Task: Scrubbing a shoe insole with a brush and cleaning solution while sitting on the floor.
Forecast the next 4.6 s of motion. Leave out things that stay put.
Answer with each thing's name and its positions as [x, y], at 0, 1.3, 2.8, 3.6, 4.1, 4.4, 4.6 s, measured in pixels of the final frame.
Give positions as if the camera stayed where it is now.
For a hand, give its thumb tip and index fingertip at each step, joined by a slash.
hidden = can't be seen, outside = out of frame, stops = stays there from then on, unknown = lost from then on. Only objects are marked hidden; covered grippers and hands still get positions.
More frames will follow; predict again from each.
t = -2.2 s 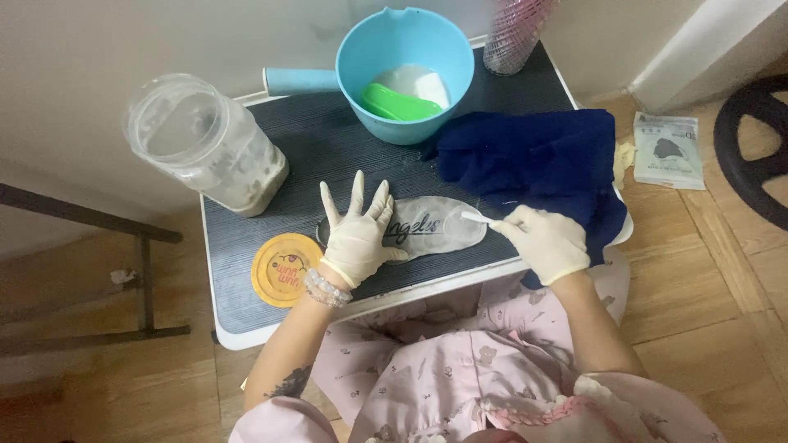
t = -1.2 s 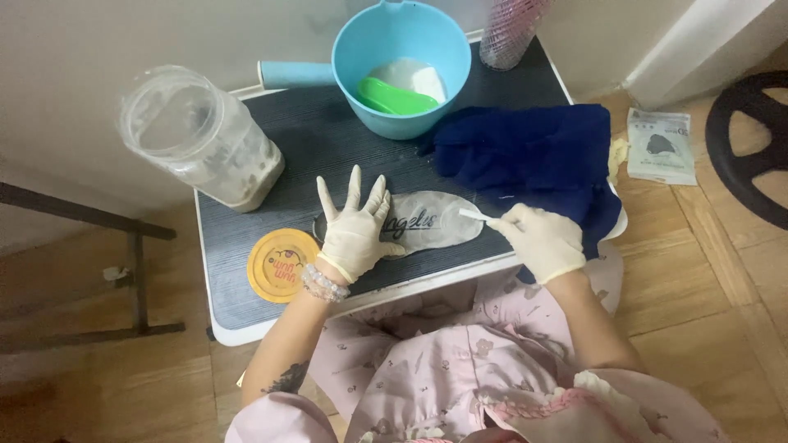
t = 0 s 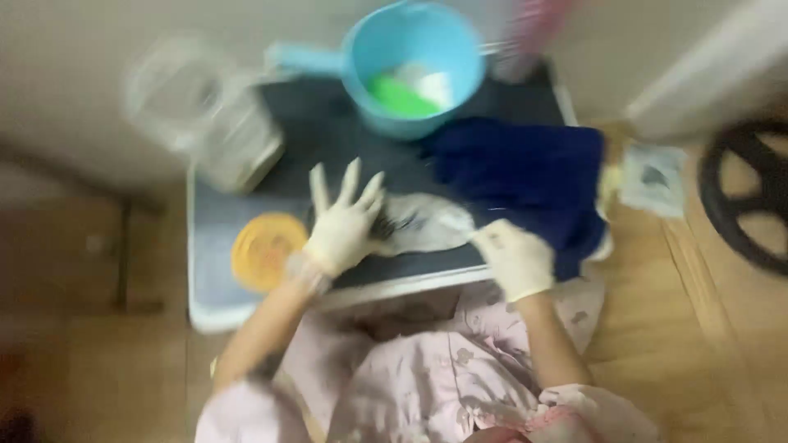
white toothbrush: [472, 234] [478, 233] [470, 253] [473, 243] [469, 243] [483, 240] [470, 249]
left hand: [388, 253]/[382, 195] [398, 248]/[391, 187] [395, 273]/[388, 212] [397, 268]/[390, 207] stops
right hand: [474, 238]/[483, 240] [481, 238]/[489, 244] [475, 258]/[484, 264] [479, 248]/[489, 257] [477, 248]/[485, 257] [489, 246]/[501, 255] [475, 253]/[485, 265]

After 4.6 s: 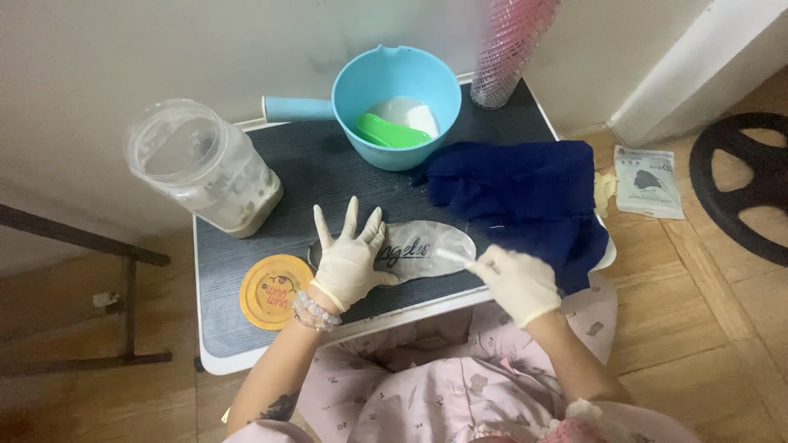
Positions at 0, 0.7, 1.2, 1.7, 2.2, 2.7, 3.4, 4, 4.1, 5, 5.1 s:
white toothbrush: [465, 261] [478, 258] [480, 269] [476, 276] [468, 286] [467, 293] [469, 281] [458, 299] [464, 289] [456, 287] [459, 279]
grey shoe insole with black lettering: [393, 252] [391, 253] [394, 268] stops
left hand: [395, 285]/[381, 226] [395, 286]/[381, 227] [397, 300]/[383, 240] [400, 306]/[386, 243] [399, 306]/[385, 244] [398, 308]/[385, 244] [395, 305]/[389, 241] [394, 301]/[389, 241] [396, 301]/[389, 241] stops
right hand: [470, 264]/[482, 275] [487, 262]/[501, 270] [484, 276]/[502, 283] [484, 283]/[497, 284] [473, 293]/[487, 298] [479, 299]/[489, 301] [473, 287]/[490, 294] [469, 305]/[486, 307] [472, 294]/[489, 300] [466, 292]/[478, 298] [465, 282]/[480, 289]

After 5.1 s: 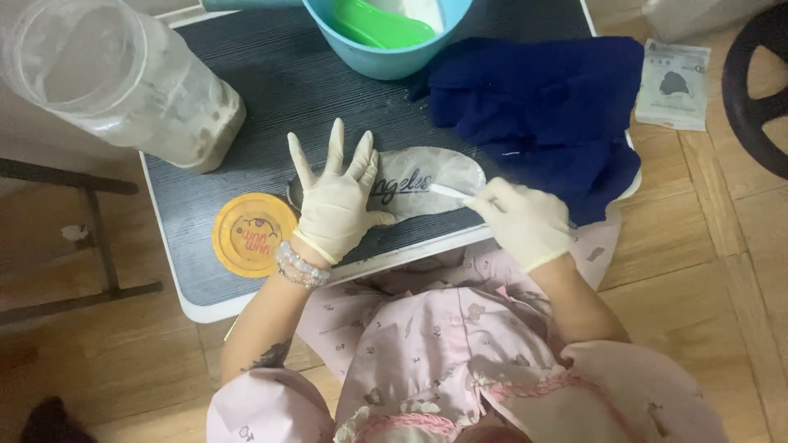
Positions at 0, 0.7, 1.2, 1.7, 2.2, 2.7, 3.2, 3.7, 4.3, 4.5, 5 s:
white toothbrush: [462, 196] [443, 211] [460, 205] [490, 190] [490, 186] [475, 185] [477, 191] [477, 203] [478, 202] [471, 196] [471, 220]
left hand: [394, 223]/[375, 151] [393, 221]/[375, 149] [394, 218]/[375, 147] [395, 220]/[376, 149] [393, 225]/[375, 154] [391, 218]/[375, 148] [387, 222]/[379, 151] [371, 225]/[386, 158] [380, 234]/[396, 170] [377, 227]/[394, 171] [388, 219]/[394, 170]
right hand: [470, 200]/[486, 207] [451, 210]/[465, 220] [468, 212]/[485, 220] [498, 198]/[517, 208] [496, 194]/[512, 201] [483, 191]/[495, 197] [487, 196]/[502, 203] [491, 206]/[500, 213] [491, 206]/[500, 214] [483, 197]/[494, 208] [485, 216]/[494, 223]

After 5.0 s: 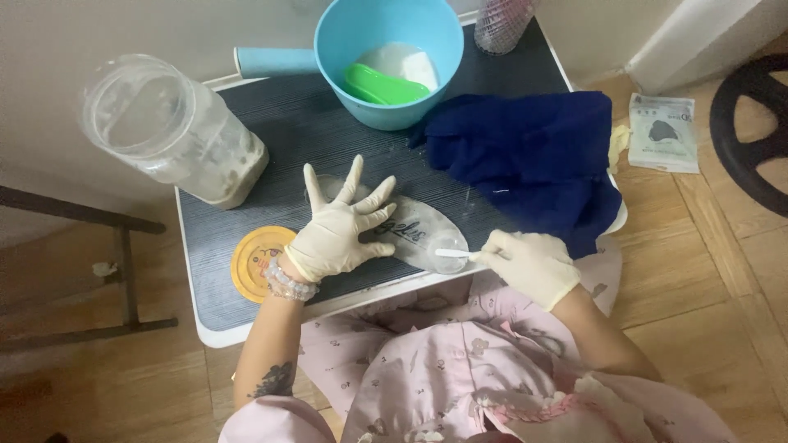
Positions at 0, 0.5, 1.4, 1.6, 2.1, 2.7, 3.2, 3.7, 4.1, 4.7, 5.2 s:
white toothbrush: [467, 255] [459, 228] [453, 227] [461, 245] [458, 236] [443, 236] [451, 249] [456, 232] [453, 234] [438, 240] [448, 247]
right hand: [479, 250]/[488, 258] [470, 231]/[484, 235] [462, 230]/[478, 231] [484, 250]/[481, 245] [469, 238]/[489, 238] [453, 239]/[464, 239] [479, 251]/[462, 248] [469, 233]/[482, 231] [463, 231]/[482, 233] [445, 238]/[462, 239] [467, 242]/[465, 242]

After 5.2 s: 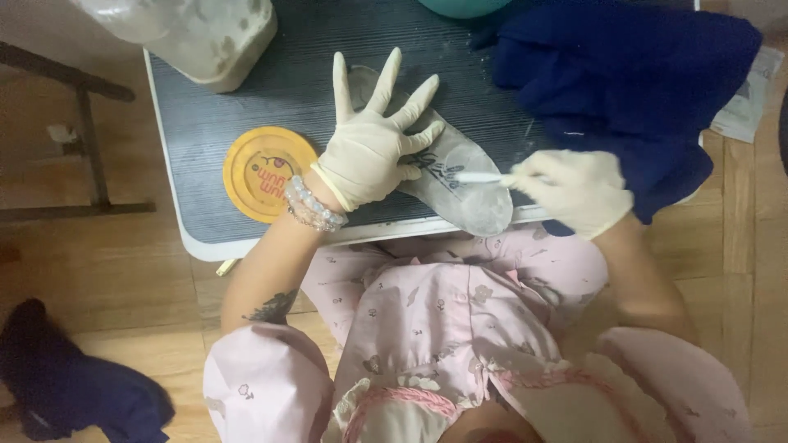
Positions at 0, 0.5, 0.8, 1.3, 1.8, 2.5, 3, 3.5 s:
white toothbrush: [495, 178] [498, 159] [486, 173] [486, 164] [477, 144] [477, 133] [471, 130] [467, 131]
left hand: [413, 176]/[443, 126] [414, 175]/[444, 125] [410, 179]/[440, 129] [398, 177]/[437, 113] [401, 184]/[431, 107] stops
right hand: [520, 177]/[518, 176] [515, 154]/[533, 158] [503, 170]/[512, 171] [501, 162]/[515, 163] [486, 140]/[510, 147] [492, 133]/[509, 134] [483, 132]/[501, 129] [476, 127]/[496, 133]

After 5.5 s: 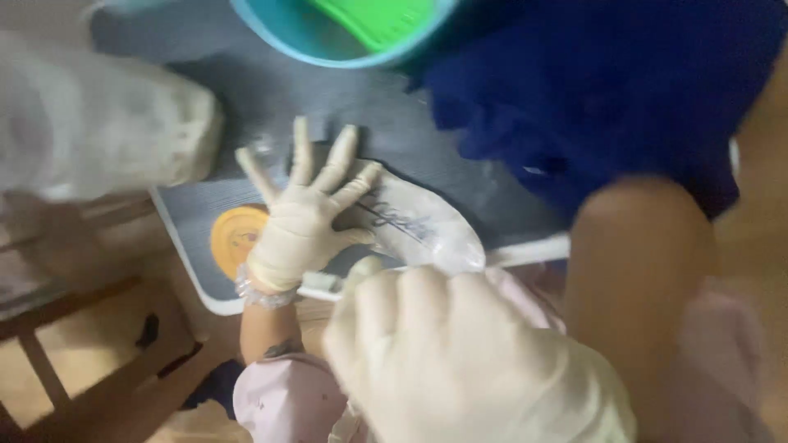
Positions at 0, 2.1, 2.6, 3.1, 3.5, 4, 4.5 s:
white toothbrush: [330, 283] hidden hidden [424, 163] [409, 179] [390, 352] [356, 339]
grey shoe insole with black lettering: [382, 209] [369, 277] [368, 268] [367, 276] [361, 279] [385, 303] [354, 291]
left hand: [369, 242]/[382, 164] [346, 247]/[342, 222] [339, 240]/[334, 206] [303, 231]/[300, 202] [307, 240]/[306, 220] [329, 258]/[335, 241] [297, 243]/[298, 225]

